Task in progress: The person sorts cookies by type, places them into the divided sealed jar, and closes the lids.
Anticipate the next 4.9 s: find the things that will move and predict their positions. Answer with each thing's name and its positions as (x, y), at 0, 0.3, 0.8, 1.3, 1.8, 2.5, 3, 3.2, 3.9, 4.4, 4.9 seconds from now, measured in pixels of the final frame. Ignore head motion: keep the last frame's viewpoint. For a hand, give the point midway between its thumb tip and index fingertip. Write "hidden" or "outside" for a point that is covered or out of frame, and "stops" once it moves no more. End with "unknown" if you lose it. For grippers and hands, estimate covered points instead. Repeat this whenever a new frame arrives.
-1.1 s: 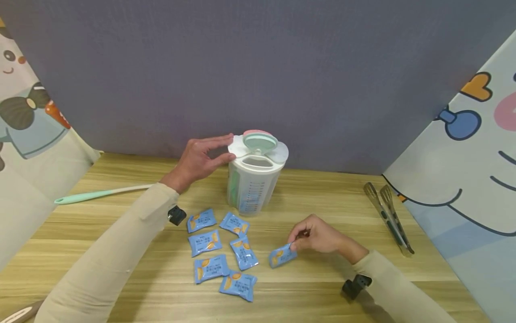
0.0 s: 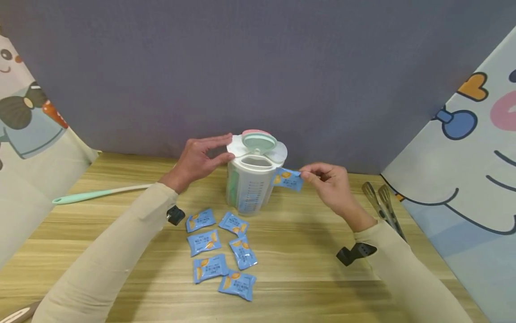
blue cookie packet: (288, 179) (285, 162) (277, 155) (272, 155) (266, 157) hidden hidden hidden hidden hidden hidden
right hand: (305, 174) (303, 157) (293, 150) (286, 147) (276, 147) (271, 146) (273, 170) (270, 184) (255, 212) (247, 230) (243, 238)

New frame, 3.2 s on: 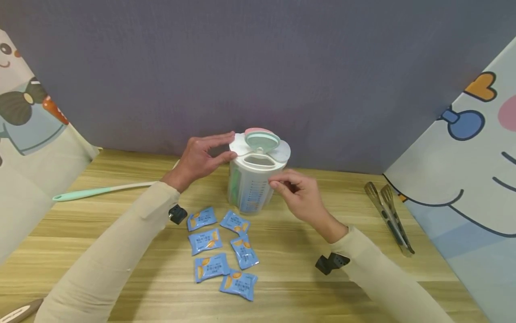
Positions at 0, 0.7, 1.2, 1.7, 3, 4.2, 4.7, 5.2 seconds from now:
right hand: (273, 184) (257, 213) (248, 230) (245, 238) (253, 247) (258, 249) (257, 248) (257, 244)

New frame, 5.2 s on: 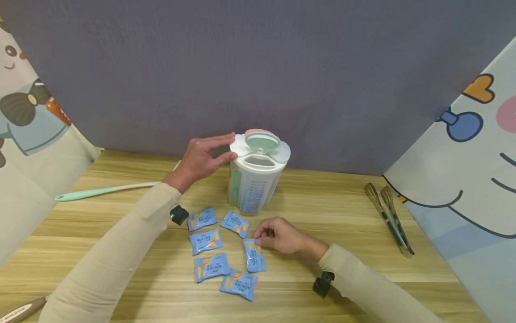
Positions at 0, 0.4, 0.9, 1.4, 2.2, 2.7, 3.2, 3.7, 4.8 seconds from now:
blue cookie packet: (254, 256) (256, 257) (257, 256) (263, 250) (275, 210) (287, 177) (288, 152) (279, 148) hidden
right hand: (258, 244) (258, 244) (261, 243) (267, 236) (289, 197) (304, 166) (307, 145) (298, 139) (283, 150)

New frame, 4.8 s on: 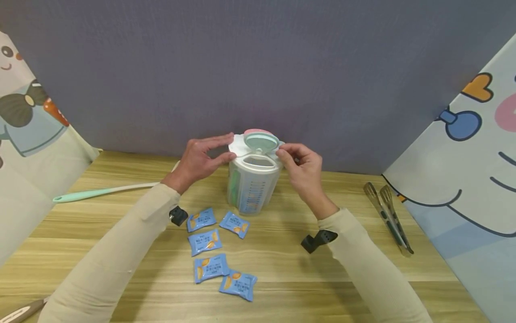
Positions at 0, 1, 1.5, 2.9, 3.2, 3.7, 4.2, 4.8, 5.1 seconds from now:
right hand: (282, 150) (280, 148) (280, 158) (271, 159) (270, 160) (285, 145) (284, 153) (285, 159) (285, 162)

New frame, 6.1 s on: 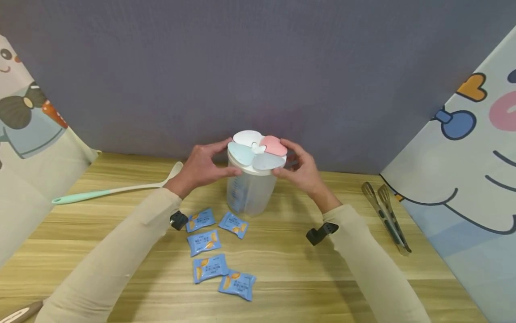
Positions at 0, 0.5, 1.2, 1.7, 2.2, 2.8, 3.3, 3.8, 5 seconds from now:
right hand: (279, 154) (281, 160) (279, 165) (279, 165) (281, 162) (278, 167) (276, 167) (276, 166) (277, 146)

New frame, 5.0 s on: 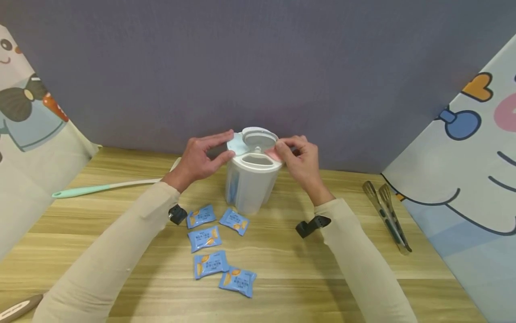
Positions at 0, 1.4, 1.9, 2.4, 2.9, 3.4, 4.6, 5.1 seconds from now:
right hand: (280, 144) (281, 142) (281, 144) (283, 146) (281, 174) (249, 235) (251, 275) (260, 273)

